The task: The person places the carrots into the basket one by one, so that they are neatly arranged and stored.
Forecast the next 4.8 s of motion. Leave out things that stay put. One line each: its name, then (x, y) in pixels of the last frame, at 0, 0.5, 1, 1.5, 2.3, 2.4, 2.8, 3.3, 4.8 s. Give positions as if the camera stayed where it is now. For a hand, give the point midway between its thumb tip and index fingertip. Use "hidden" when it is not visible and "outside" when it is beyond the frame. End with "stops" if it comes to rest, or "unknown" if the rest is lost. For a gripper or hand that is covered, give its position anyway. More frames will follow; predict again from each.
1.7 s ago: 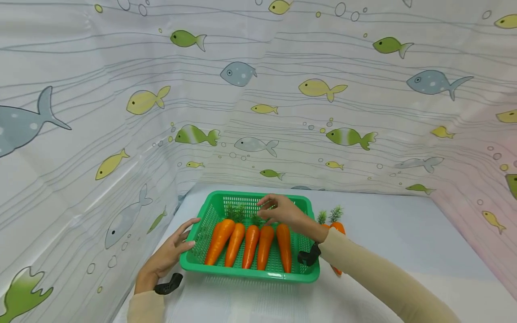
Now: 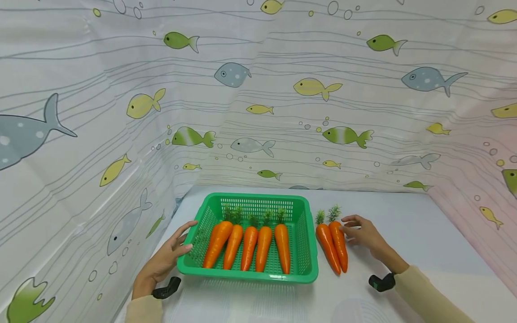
orange carrot with green top: (339, 244) (339, 244) (338, 244) (343, 245) (348, 239) (347, 237) (343, 234) (335, 229) (318, 223)
right hand: (337, 226) (330, 228) (328, 230) (330, 229) (339, 223) (339, 222) (335, 217) (329, 211) (311, 205)

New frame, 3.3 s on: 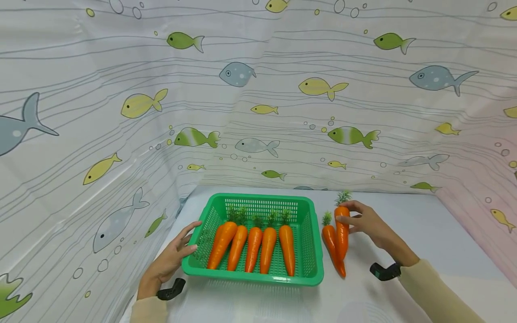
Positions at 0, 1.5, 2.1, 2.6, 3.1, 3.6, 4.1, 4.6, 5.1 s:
orange carrot with green top: (342, 231) (324, 225) (307, 224) (289, 227) (270, 230) (253, 240) (241, 244) stops
right hand: (334, 212) (316, 207) (297, 205) (278, 210) (260, 213) (243, 225) (237, 230) (247, 219) (274, 208)

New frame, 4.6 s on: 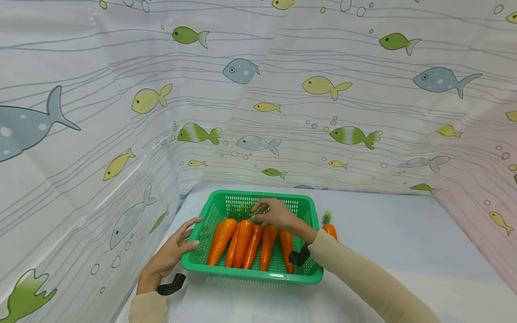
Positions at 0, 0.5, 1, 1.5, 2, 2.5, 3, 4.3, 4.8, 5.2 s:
orange carrot with green top: (331, 233) (331, 233) (331, 233) (331, 233) (331, 233) (340, 250) (337, 250) (342, 225) (334, 220) (322, 220)
right hand: (248, 217) (275, 207) (304, 205) (323, 217) (328, 226) (321, 230) (318, 232) (326, 208) (315, 202) (301, 201)

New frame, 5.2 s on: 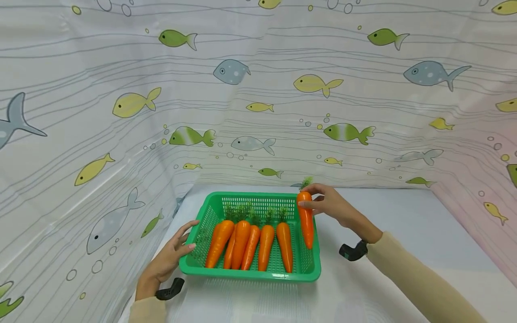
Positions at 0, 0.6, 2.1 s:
orange carrot with green top: (306, 218) (283, 224) (258, 243)
right hand: (296, 200) (274, 206) (249, 223)

